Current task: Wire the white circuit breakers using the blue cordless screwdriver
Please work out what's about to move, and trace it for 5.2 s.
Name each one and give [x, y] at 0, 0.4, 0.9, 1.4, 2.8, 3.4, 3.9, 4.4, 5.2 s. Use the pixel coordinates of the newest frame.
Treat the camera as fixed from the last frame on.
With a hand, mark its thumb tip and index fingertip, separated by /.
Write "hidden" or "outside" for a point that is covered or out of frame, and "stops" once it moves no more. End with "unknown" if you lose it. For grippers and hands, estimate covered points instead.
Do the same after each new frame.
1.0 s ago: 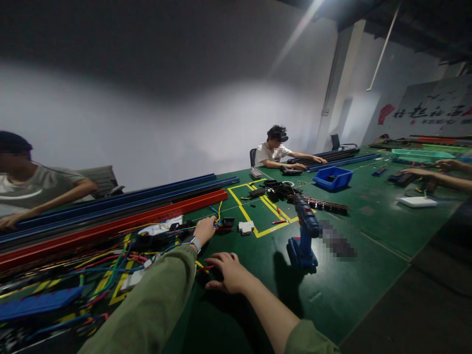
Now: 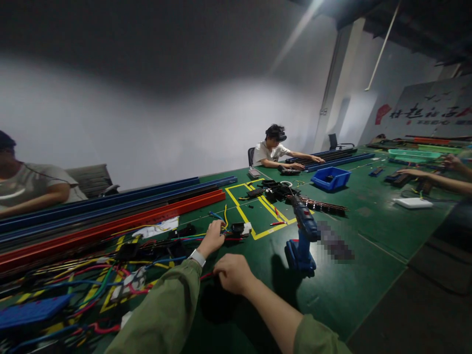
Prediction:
white circuit breaker: [246, 228] [246, 229] [248, 231] [249, 229] [244, 233] [244, 232] [245, 229] [246, 230] [249, 238]
wire harness with black modules: [215, 234] [218, 235] [218, 236] [216, 239] stops
left hand: [223, 233]/[226, 225] [238, 245]/[240, 236] [235, 237]/[238, 234] [237, 236]/[240, 232] [236, 239]/[240, 240] [242, 240]/[243, 234] [241, 232]/[243, 234] [243, 235]/[244, 232] [243, 242]/[245, 238]
right hand: [223, 270]/[216, 271] [249, 235]/[245, 223] [246, 234]/[249, 225] [257, 220]/[251, 225] [247, 228]/[247, 229] [244, 234]/[247, 229] [214, 317]/[205, 296] [216, 339]/[205, 319] [288, 226]/[288, 223]

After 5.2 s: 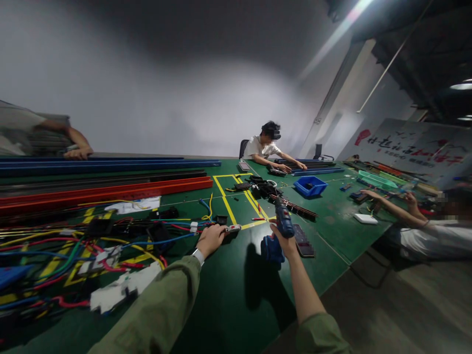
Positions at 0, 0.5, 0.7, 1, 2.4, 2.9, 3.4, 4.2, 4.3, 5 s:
blue cordless screwdriver: [280, 231] [260, 265] [254, 270] [253, 268] stops
right hand: [273, 226]/[272, 223] [248, 260]/[248, 259] [241, 269]/[242, 266] [239, 266]/[242, 265] stops

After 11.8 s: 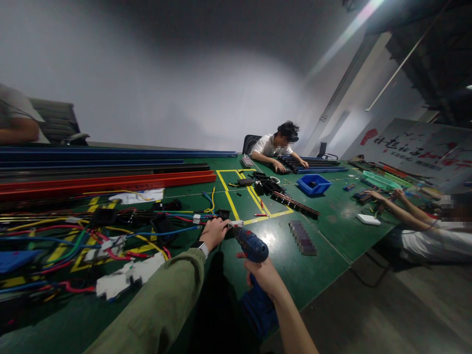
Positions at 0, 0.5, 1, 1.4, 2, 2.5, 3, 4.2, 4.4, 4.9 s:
blue cordless screwdriver: [255, 262] [255, 262] [255, 263] [256, 263] [256, 262] [256, 264] [258, 273] stops
right hand: [246, 263]/[244, 252] [246, 263]/[246, 258] [246, 264]/[245, 261] [246, 263]/[247, 260] [246, 263]/[246, 256] [247, 265]/[247, 261] [249, 268]/[248, 265] [249, 270]/[250, 268] stops

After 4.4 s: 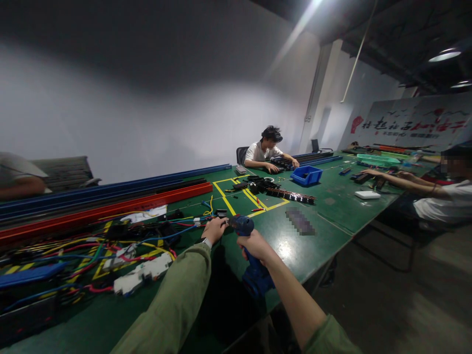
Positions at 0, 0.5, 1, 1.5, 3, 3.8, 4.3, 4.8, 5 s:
blue cordless screwdriver: [249, 246] [249, 246] [249, 246] [249, 246] [250, 246] [260, 247] [286, 215] stops
white circuit breaker: hidden hidden hidden hidden hidden [231, 222] [230, 218] [225, 212] [225, 212]
left hand: [227, 224]/[229, 220] [227, 224]/[229, 220] [228, 224]/[229, 220] [227, 224]/[228, 220] [228, 224]/[229, 220] [228, 223]/[229, 219] [226, 219]/[227, 219] [223, 214]/[223, 218] [221, 215]/[221, 221]
right hand: [240, 243]/[241, 240] [240, 243]/[241, 240] [239, 243]/[240, 241] [240, 243]/[241, 242] [240, 243]/[241, 243] [249, 240]/[248, 239] [277, 209]/[278, 209] [288, 225]/[291, 214] [279, 237]/[275, 230]

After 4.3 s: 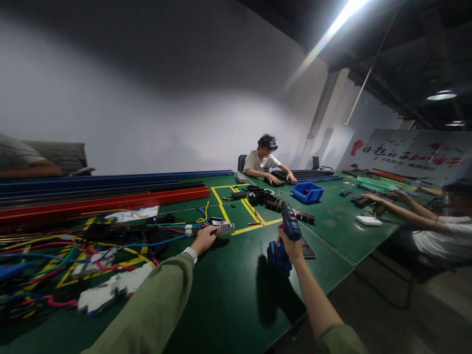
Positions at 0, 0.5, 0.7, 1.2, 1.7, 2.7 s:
short red wire: [254, 223] [254, 223] [254, 223] [248, 222] [242, 221] [236, 233]
right hand: [279, 228]/[279, 229] [289, 249]/[293, 236] [279, 264]/[276, 255] [252, 227]/[253, 218] [242, 221]/[241, 222] [235, 234]/[233, 235]

